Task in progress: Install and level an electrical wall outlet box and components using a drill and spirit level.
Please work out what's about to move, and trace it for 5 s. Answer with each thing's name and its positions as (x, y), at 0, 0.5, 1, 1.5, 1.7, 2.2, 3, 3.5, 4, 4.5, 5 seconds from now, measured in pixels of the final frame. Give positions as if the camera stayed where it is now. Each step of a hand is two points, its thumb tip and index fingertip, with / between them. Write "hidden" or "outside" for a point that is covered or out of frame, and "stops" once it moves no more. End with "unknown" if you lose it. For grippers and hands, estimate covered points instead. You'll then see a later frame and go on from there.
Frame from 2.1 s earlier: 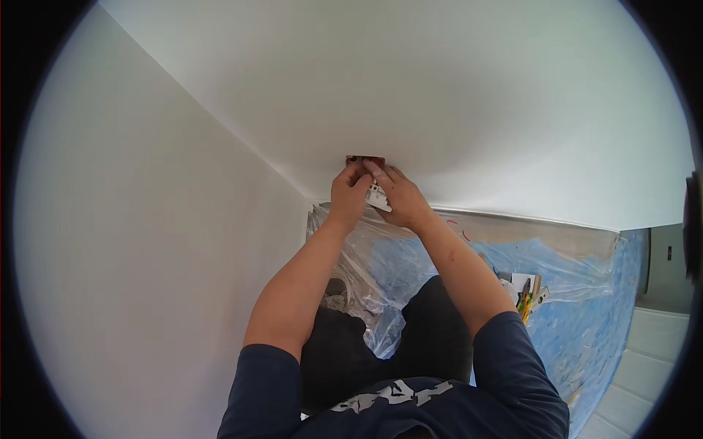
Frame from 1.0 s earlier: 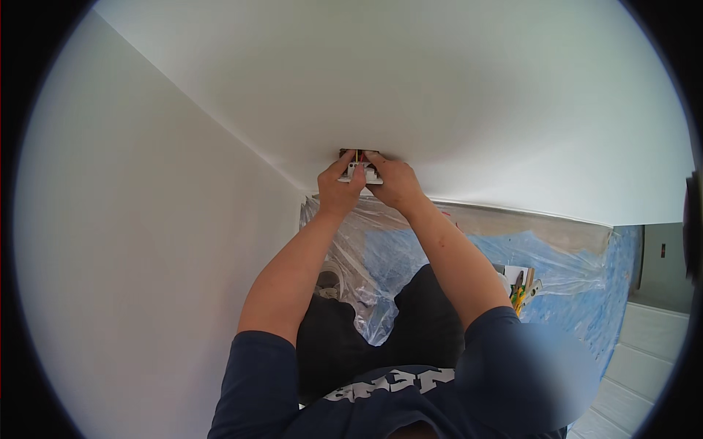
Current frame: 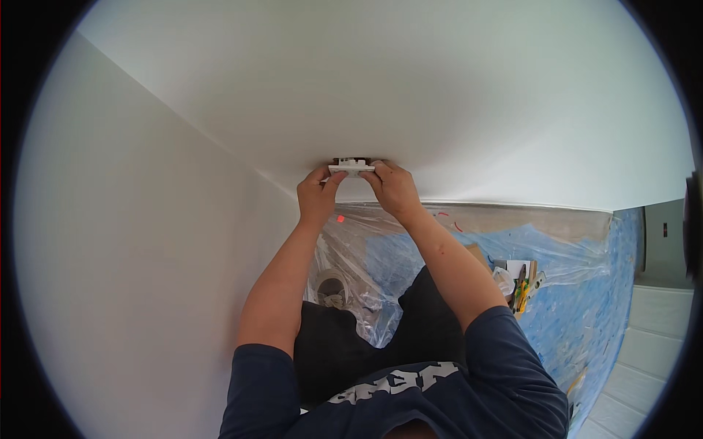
white plastic bag of screws: (503, 281) (503, 281) (503, 281) (503, 281) (503, 281) (503, 281) (503, 281) (503, 281) (497, 295) (473, 306) (476, 292)
left hand: (342, 177)/(338, 173) (340, 174)/(331, 183) (345, 173)/(343, 183) (346, 171)/(344, 177) (344, 168)/(343, 176) (348, 167)/(346, 175) (333, 159)/(341, 169) (387, 230)/(383, 239) (411, 277)/(407, 279) (415, 285)/(412, 285) (416, 287)/(413, 286)
right hand: (367, 175)/(374, 173) (368, 171)/(379, 177) (368, 169)/(383, 177) (366, 168)/(382, 177) (366, 166)/(382, 176) (368, 166)/(382, 177) (362, 172)/(367, 177) (486, 308)/(489, 307) (476, 312)/(474, 316) (431, 319)/(429, 316) (449, 307)/(460, 293)

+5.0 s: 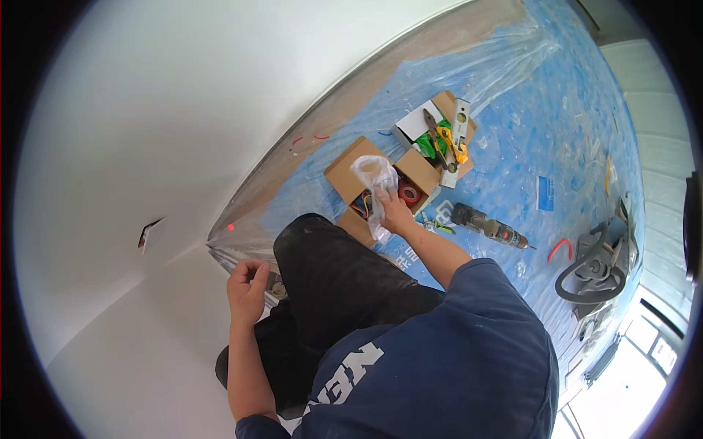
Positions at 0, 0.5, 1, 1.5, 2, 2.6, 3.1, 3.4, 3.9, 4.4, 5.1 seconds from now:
white plastic bag of screws: (376, 191) (404, 201) (414, 195) (403, 198) stops
green and white carton: hidden hidden hidden hidden hidden (368, 395) (353, 404) (336, 402) stops
small clear screw packet: hidden hidden hidden hidden hidden hidden hidden hidden hidden (379, 341) (224, 319)
left hand: (264, 269)/(264, 268) (259, 284)/(258, 279) (232, 388)/(224, 381) (332, 379)/(333, 364) (318, 378)/(324, 362) (412, 340)/(409, 343) (391, 328)/(391, 329) (379, 327)/(375, 324) (386, 325)/(380, 326) (381, 342)/(385, 340) (227, 334)/(200, 324)
right hand: (383, 211)/(383, 189) (433, 202)/(431, 197) (439, 195)/(450, 177) (397, 208)/(390, 210) (419, 214)/(414, 208) (389, 185)/(383, 178) (357, 152)/(354, 152) (376, 142)/(373, 142) (373, 144)/(369, 144) (378, 143)/(373, 140) (228, 310)/(220, 309)

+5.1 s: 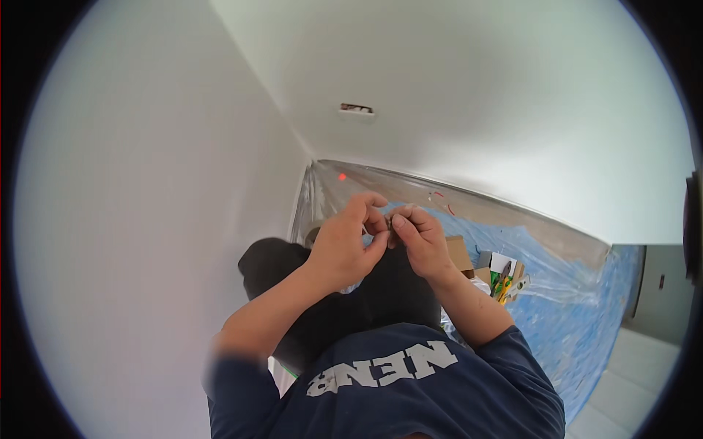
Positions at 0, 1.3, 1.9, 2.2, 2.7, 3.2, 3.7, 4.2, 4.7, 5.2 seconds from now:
cordless drill: (471, 351) (471, 351) (471, 351) (471, 351) (471, 351) (471, 351) (471, 351) (471, 359) (531, 297) (398, 223)
small clear screw packet: (390, 226) (417, 221) (405, 214) (411, 218) (419, 225) (454, 238) hidden hidden hidden hidden
silver mounting screw: hidden hidden hidden hidden hidden hidden hidden (394, 216) (368, 153) (359, 144)
left hand: (380, 236)/(382, 207) (411, 220)/(410, 216) (388, 189)/(406, 200) (403, 199)/(416, 210) (409, 203)/(414, 228) (417, 207)/(415, 236) (399, 228)/(411, 219) (397, 221)/(403, 209) (369, 159)/(374, 151) (365, 145)/(366, 142)
right hand: (393, 226)/(381, 217) (425, 217)/(420, 216) (406, 226)/(414, 197) (411, 231)/(417, 200) (415, 244)/(419, 207) (448, 252)/(453, 221) (473, 368)/(464, 374) (481, 348)/(478, 360) (525, 297)/(534, 291) (385, 237)/(383, 226)

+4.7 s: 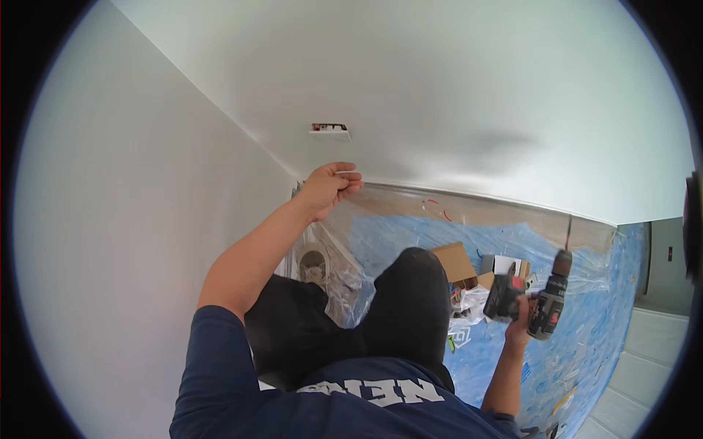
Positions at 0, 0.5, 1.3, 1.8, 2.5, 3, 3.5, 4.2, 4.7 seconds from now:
cordless drill: (536, 301) (387, 244) (379, 246) (375, 246) (374, 249) (367, 248) (358, 238) (355, 229) (349, 228)
silver mounting screw: (346, 172) (336, 163) (338, 173) (333, 158) (342, 160) (349, 160) (347, 144) (345, 138) (345, 137)
left hand: (348, 178)/(352, 168) (342, 164)/(343, 159) (334, 162)/(340, 166) (331, 163)/(333, 162) (337, 156)/(345, 160) (343, 153)/(351, 159) (345, 147)/(355, 149) (327, 132)/(335, 148) (330, 132)/(336, 149)
right hand: (530, 301)/(538, 294) (373, 259)/(369, 248) (366, 259)/(367, 252) (363, 259)/(363, 252) (362, 260)/(362, 253) (355, 258)/(357, 247) (345, 249)/(349, 231) (343, 239)/(351, 218) (335, 238)/(344, 223)

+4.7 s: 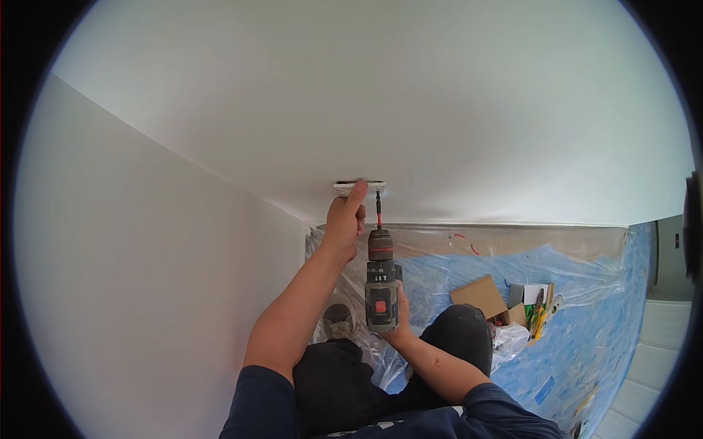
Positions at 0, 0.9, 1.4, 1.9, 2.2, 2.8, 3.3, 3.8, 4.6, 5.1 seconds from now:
cordless drill: (381, 285) (381, 285) (388, 300) (385, 305) (384, 305) (381, 305) (377, 303) (370, 299) (369, 296) (368, 290)
silver mounting screw: hidden hidden hidden (352, 213) (350, 215) (349, 207) (342, 202) (347, 194) stops
left hand: (358, 184)/(363, 201) (354, 211)/(363, 216) (344, 227)/(345, 212) (340, 210)/(344, 204) (345, 212)/(350, 207) (346, 210)/(352, 204) (339, 205)/(348, 200) (343, 201)/(352, 199) (345, 200)/(353, 199) (333, 215)/(336, 194)
right hand: (369, 302)/(378, 284) (370, 304)/(377, 287) (374, 322)/(380, 306) (376, 323)/(378, 308) (374, 324)/(374, 311) (371, 323)/(372, 308) (364, 319)/(366, 301) (358, 315)/(365, 298) (355, 310)/(360, 297) (355, 309)/(359, 287)

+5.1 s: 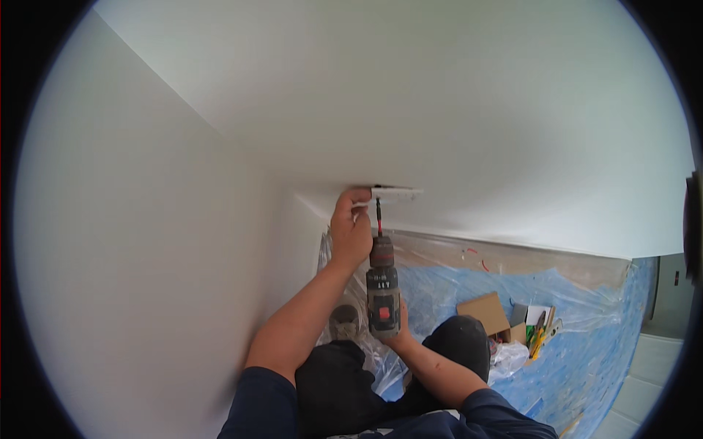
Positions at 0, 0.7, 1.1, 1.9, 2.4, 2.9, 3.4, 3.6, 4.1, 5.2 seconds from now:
cordless drill: (383, 294) (375, 295) (372, 294) (370, 291) (369, 291) (385, 311) (437, 309) (458, 291) (460, 275) (425, 285)
left hand: (362, 216)/(369, 195) (358, 208)/(372, 197) (356, 210)/(371, 198) (356, 212)/(370, 196) (356, 209)/(368, 194) (385, 209)/(364, 206) (406, 198)/(366, 205) (406, 196)/(366, 205) (403, 196)/(364, 210) (402, 261)/(406, 258)
right hand: (368, 311)/(375, 290) (360, 310)/(372, 288) (358, 308)/(369, 290) (363, 300)/(364, 291) (357, 305)/(371, 282) (374, 328)/(384, 306) (422, 326)/(425, 315) (443, 309)/(445, 299) (444, 295)/(449, 264) (426, 304)/(425, 284)

